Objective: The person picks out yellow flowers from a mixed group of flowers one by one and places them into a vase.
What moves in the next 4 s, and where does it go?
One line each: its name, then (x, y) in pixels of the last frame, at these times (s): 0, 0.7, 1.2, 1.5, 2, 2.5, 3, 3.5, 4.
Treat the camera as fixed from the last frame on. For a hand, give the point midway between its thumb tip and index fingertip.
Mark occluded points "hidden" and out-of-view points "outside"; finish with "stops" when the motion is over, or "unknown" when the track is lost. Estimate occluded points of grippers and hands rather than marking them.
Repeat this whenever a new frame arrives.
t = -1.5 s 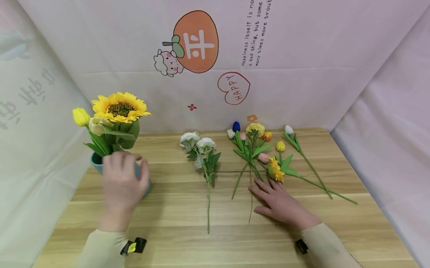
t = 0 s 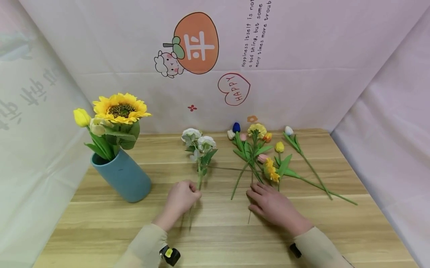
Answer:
white flower sprig: (201, 157) (186, 155) stops
sunflower with thin bare stem: (271, 170) (271, 170) (271, 170) (271, 170) (269, 170) (266, 169) (251, 152) (249, 153) (257, 163)
left hand: (199, 195) (176, 192) (195, 180) (214, 178) (216, 179) (208, 188) (200, 192) (203, 196) (206, 201)

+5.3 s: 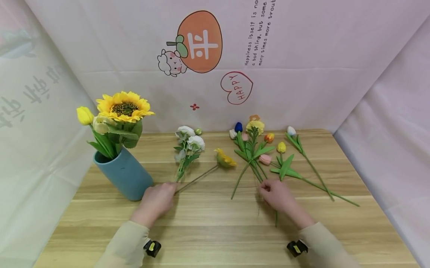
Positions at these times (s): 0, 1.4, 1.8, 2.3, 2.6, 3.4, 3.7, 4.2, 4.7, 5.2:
sunflower with thin bare stem: (224, 159) (224, 160) (225, 163) (238, 160) (235, 152) (210, 128) (185, 120) (140, 122) (77, 116) (69, 123)
left hand: (178, 194) (206, 175) (205, 179) (206, 171) (199, 157) (169, 137) (154, 134) (127, 141) (105, 142) (99, 147)

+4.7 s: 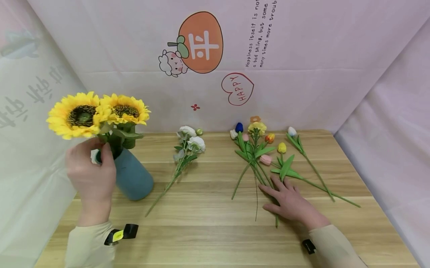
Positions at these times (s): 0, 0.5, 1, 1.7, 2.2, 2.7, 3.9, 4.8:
sunflower with thin bare stem: (79, 116) (70, 123) (87, 145) (95, 154) stops
yellow carnation: (257, 130) (257, 130) (257, 130) (257, 130) (257, 130) (257, 130) (253, 143) (253, 143)
left hand: (106, 141) (101, 146) (99, 149) (170, 173) (204, 186) (238, 214) (199, 223) (216, 176)

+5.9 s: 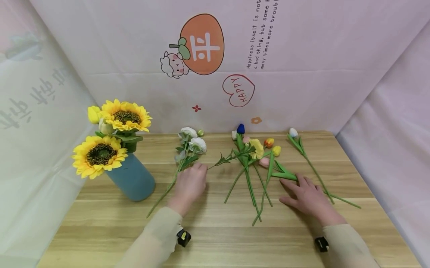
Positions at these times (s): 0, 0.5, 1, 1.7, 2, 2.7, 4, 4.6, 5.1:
yellow carnation: (255, 149) (262, 152) (264, 139) (225, 100) (205, 73) (187, 66) (143, 52) (142, 63) (177, 76)
left hand: (208, 172) (194, 159) (181, 144) (150, 134) (142, 131) (128, 128) (115, 128) (115, 130) (130, 129)

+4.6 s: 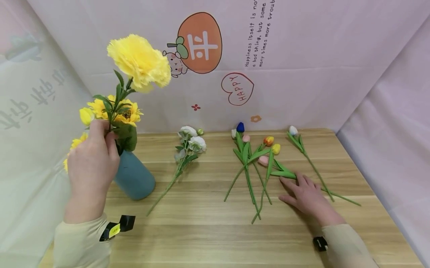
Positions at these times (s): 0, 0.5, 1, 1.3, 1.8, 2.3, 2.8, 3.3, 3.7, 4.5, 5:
yellow carnation: (139, 63) (174, 75) (150, 81) (141, 104) (163, 116) (152, 111) (126, 125) stops
orange-yellow tulip: (269, 141) (269, 141) (269, 141) (269, 141) (269, 141) (269, 141) (269, 141) (269, 141) (269, 141) (267, 146) (260, 154)
left hand: (113, 129) (128, 128) (120, 139) (123, 148) (129, 142) (126, 146) (124, 158) (163, 167) (215, 180) (223, 191) (205, 183)

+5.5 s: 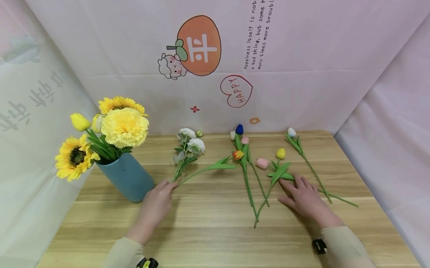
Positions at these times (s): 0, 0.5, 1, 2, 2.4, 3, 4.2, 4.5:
orange-yellow tulip: (238, 155) (223, 153) (224, 153) (237, 167) (243, 156) (240, 149) (206, 139) (195, 126)
left hand: (179, 188) (175, 193) (195, 181) (198, 177) (191, 166) (178, 149) (143, 146) (136, 144)

